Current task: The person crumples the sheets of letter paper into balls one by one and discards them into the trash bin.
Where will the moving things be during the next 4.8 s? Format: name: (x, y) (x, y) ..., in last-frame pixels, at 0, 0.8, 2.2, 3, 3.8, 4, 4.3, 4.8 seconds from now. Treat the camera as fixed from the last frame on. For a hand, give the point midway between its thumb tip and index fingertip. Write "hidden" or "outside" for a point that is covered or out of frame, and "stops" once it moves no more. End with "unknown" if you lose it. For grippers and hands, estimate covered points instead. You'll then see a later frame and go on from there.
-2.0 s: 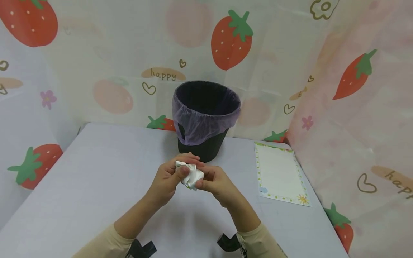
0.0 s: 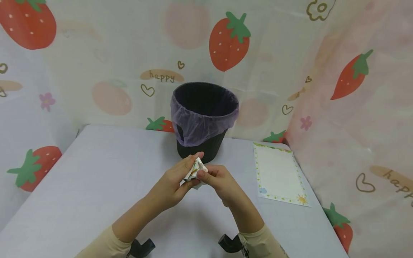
crumpled white paper ball: (195, 171) (192, 172) (193, 170) (198, 175) (193, 163) (193, 163) (195, 163) (203, 161)
left hand: (198, 166) (189, 161) (194, 158) (197, 169) (189, 162) (187, 160) (189, 163) (193, 162)
right hand: (194, 174) (187, 173) (189, 170) (195, 174) (194, 165) (193, 165) (193, 167) (199, 162)

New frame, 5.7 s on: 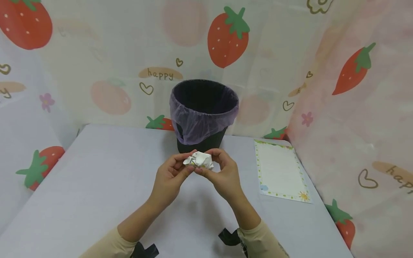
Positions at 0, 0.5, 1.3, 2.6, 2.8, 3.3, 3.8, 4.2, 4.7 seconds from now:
crumpled white paper ball: (199, 160) (201, 159) (207, 156) (210, 156) (211, 155) (219, 149) (230, 135) (233, 115) (228, 93)
left hand: (192, 160) (191, 159) (175, 130) (179, 100) stops
right hand: (198, 159) (199, 159) (204, 155) (207, 154) (208, 153) (216, 148) (227, 135) (229, 116) (224, 93)

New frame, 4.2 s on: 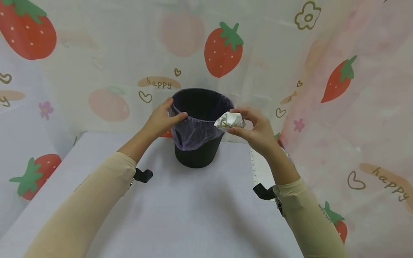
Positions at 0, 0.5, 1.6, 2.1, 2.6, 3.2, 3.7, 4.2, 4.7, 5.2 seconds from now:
crumpled white paper ball: (229, 121) (224, 101) (207, 78) hidden hidden hidden hidden hidden hidden hidden
right hand: (226, 122) (220, 100) (204, 77) (208, 83) (223, 96) (233, 119) (246, 137) (256, 150) (263, 161) (268, 177)

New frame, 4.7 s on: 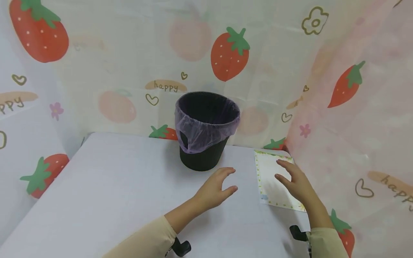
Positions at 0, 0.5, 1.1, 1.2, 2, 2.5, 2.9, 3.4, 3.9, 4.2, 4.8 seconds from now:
letter paper with decorated border: (276, 181) (276, 181) (272, 179) (271, 179) (254, 184) (245, 193) (242, 200) (239, 200) (238, 196) (243, 195) (243, 194)
left hand: (231, 175) (242, 185) (236, 186) (234, 186) (231, 191) (224, 197) (219, 201) stops
right hand: (268, 166) (273, 182) (263, 192) (261, 193) (243, 198) (245, 189) (256, 173) (253, 170) (253, 172) (253, 173) (262, 171)

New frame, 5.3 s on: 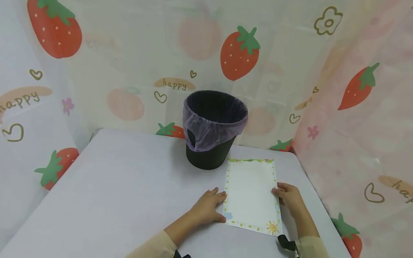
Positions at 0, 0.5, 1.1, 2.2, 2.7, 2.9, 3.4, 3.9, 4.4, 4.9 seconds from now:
letter paper with decorated border: (252, 195) (257, 191) (264, 186) (242, 174) (217, 160) (209, 157) (211, 163) (214, 167) (216, 174) (213, 171)
left hand: (222, 203) (223, 194) (228, 186) (225, 175) (205, 163) (203, 164) (203, 164) (205, 163) (211, 169) (210, 176)
right hand: (266, 183) (273, 183) (280, 183) (254, 169) (234, 155) (223, 157) (215, 164) (217, 166) (212, 170) (212, 169)

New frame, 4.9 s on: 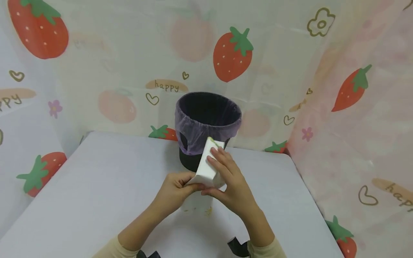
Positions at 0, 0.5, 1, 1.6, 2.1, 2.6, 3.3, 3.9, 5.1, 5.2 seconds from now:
letter paper with decorated border: (206, 176) (206, 185) (191, 195) (197, 192) (210, 188) (195, 189) (201, 187) (211, 186) stops
left hand: (203, 180) (199, 169) (189, 170) (197, 172) (206, 177) (191, 171) (196, 175) (208, 176) stops
right hand: (204, 173) (206, 176) (202, 176) (200, 180) (207, 173) (199, 176) (195, 180) (207, 171) stops

